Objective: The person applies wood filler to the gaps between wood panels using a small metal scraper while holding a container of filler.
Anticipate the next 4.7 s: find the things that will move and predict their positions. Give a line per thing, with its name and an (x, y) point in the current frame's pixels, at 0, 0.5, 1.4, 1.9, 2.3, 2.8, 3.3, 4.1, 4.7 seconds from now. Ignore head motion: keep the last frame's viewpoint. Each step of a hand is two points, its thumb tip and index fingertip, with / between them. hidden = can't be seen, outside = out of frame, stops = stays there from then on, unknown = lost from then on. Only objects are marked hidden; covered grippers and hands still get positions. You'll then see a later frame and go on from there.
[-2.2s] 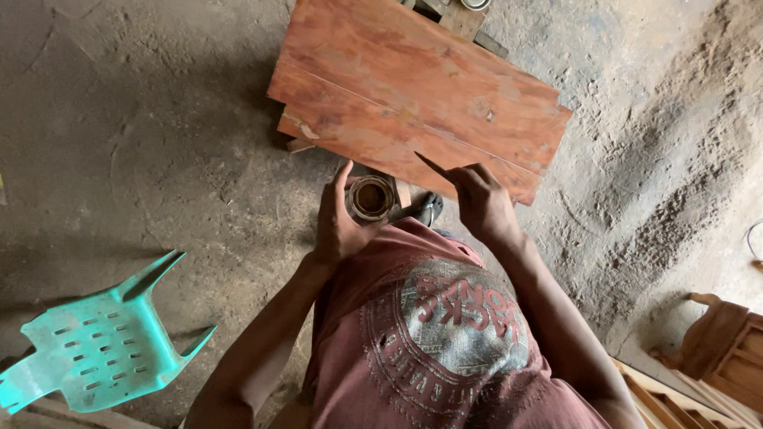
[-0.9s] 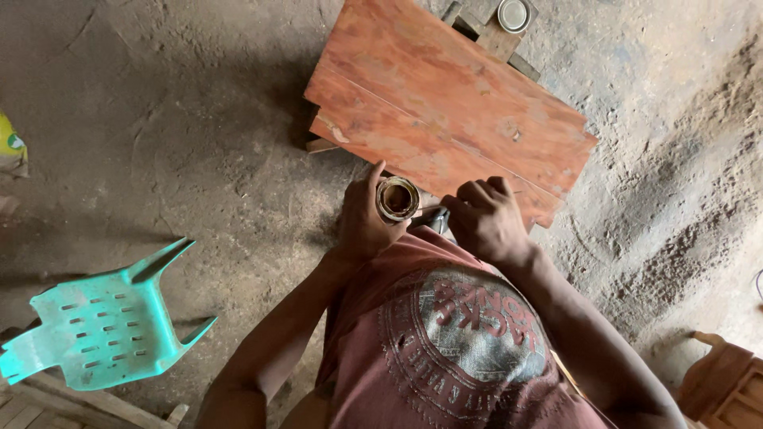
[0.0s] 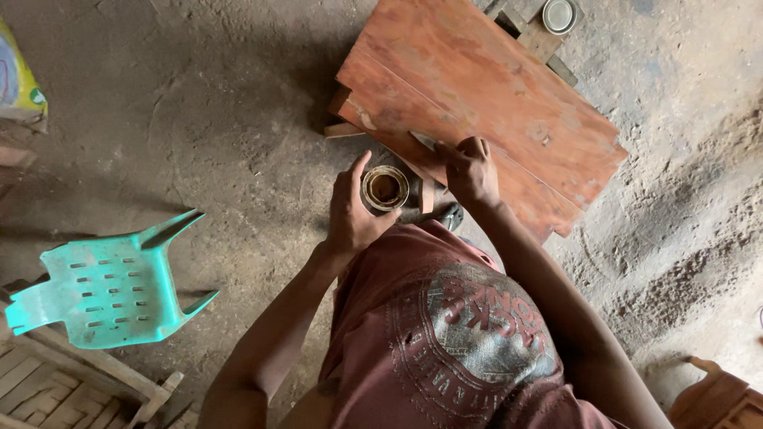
small open tin of wood filler: (384, 188) (380, 187) (375, 190) (373, 190) (368, 190) (370, 190) (381, 187) (371, 194) (373, 196)
narrow metal scraper blade: (435, 147) (433, 146) (423, 114) (403, 114) (410, 117) (402, 162) (417, 184) (433, 122) (438, 127)
left hand: (396, 208)/(366, 151) (393, 206)/(360, 150) (392, 208)/(351, 156) (392, 206)/(348, 157) (386, 206)/(343, 158) (384, 206)/(348, 157) (396, 205)/(357, 156) (390, 206)/(340, 168) (390, 208)/(344, 168)
right hand: (450, 159)/(436, 145) (451, 155)/(440, 153) (444, 121)/(431, 113) (417, 120)/(402, 114) (424, 122)/(402, 116) (412, 165)/(401, 161) (417, 220)/(428, 187) (453, 123)/(432, 121) (451, 136)/(433, 137)

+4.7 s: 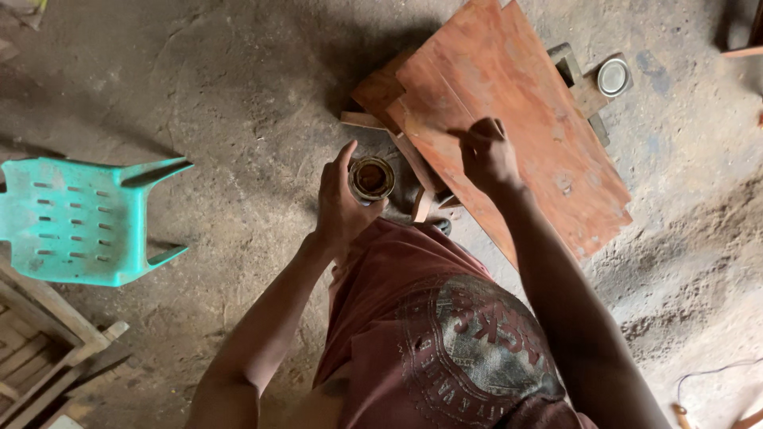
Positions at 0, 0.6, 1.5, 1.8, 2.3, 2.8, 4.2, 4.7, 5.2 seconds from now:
small open tin of wood filler: (371, 179) (380, 181) (369, 149) (366, 150) (367, 151) (368, 153) (430, 170) (386, 155) (324, 135)
narrow metal scraper blade: (451, 132) (452, 168) (435, 73) (446, 85) (438, 64) (421, 81) (491, 173) (408, 134) (325, 127)
left hand: (383, 195)/(351, 142) (393, 199)/(362, 141) (383, 172)/(348, 111) (380, 171)/(344, 112) (380, 172)/(344, 113) (382, 175)/(346, 115) (430, 196)/(432, 131) (408, 179)/(394, 124) (345, 163)/(310, 110)
right hand: (460, 144)/(443, 140) (463, 173)/(451, 171) (451, 90)/(440, 79) (455, 99)/(444, 87) (453, 85)/(443, 70) (436, 92)/(419, 82) (492, 200)/(501, 187) (418, 168)/(422, 141) (489, 186)/(512, 163)

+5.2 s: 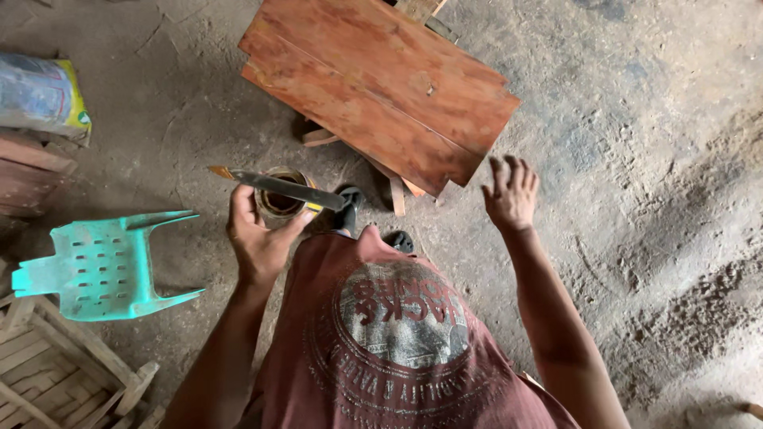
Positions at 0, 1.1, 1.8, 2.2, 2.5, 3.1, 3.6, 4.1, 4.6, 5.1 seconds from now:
small open tin of wood filler: (284, 194) (266, 205) (281, 208) (269, 231) (270, 235) (333, 182) (339, 188) (352, 193) (368, 162) (377, 156)
narrow metal scraper blade: (283, 188) (264, 198) (281, 201) (268, 220) (268, 225) (332, 167) (370, 217) (367, 226) (426, 254) (419, 257)
reddish wood panel with notched corners: (377, 86) (451, 50) (406, 79) (378, 92) (365, 100) (393, 142) stops
left hand: (309, 212)/(267, 179) (290, 221)/(251, 194) (305, 219)/(270, 196) (296, 238)/(257, 216) (297, 243)/(256, 220) (341, 208)/(326, 157) (341, 202)/(342, 163) (344, 211)/(357, 172) (368, 183)/(370, 139) (370, 180)/(376, 123)
right hand: (487, 187)/(499, 158) (551, 105)/(551, 105) (560, 103)/(537, 100) (506, 97)/(491, 103) (496, 110)/(487, 124) (347, 197)/(368, 167) (391, 262)/(386, 241) (376, 250)/(374, 245) (428, 286)/(430, 278) (425, 281)/(427, 267)

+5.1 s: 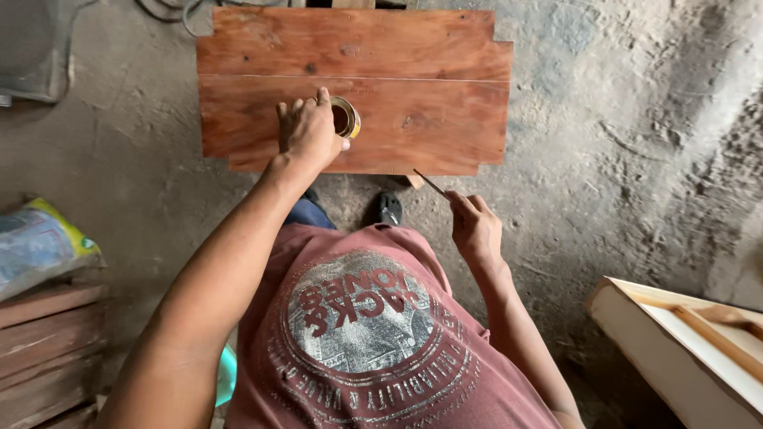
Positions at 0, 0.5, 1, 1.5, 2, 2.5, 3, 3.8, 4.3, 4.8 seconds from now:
small open tin of wood filler: (341, 119) (348, 131) (356, 127) (351, 125) (347, 118) (343, 114) stops
narrow metal scraper blade: (436, 188) (442, 184) (441, 197) (455, 194) (440, 182) (402, 185) (434, 173) (438, 167) (437, 178) (449, 178)
left hand: (349, 145)/(320, 89) (353, 158)/(326, 115) (359, 155)/(339, 103) (356, 151)/(338, 111) (350, 147)/(337, 114) (344, 138)/(331, 101) (341, 137)/(324, 93) stops
right hand: (456, 206)/(449, 193) (450, 207)/(448, 191) (443, 227)/(443, 208) (452, 213)/(452, 197) (440, 205)/(441, 192) (413, 207)/(408, 192) (438, 197)/(437, 183) (444, 192)/(444, 178) (444, 203)/(446, 185) (445, 202)/(443, 191)

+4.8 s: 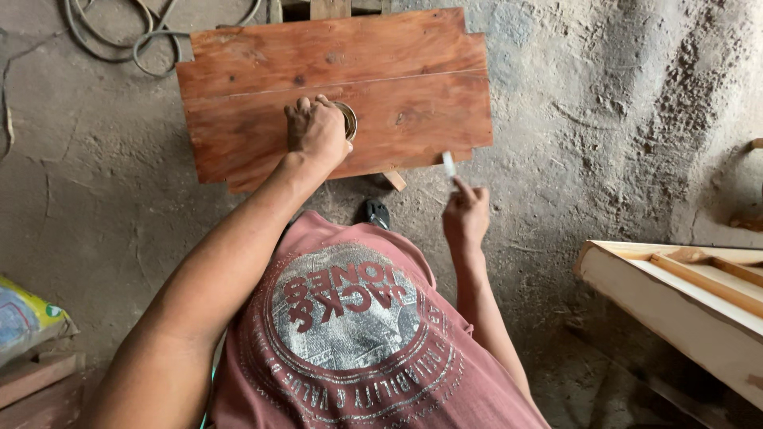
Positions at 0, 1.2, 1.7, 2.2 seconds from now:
narrow metal scraper blade: (451, 170) (469, 159) (461, 159) (408, 172)
right hand: (451, 194)/(446, 184) (472, 182)/(469, 174) (474, 182)/(472, 175) (422, 193)/(412, 179)

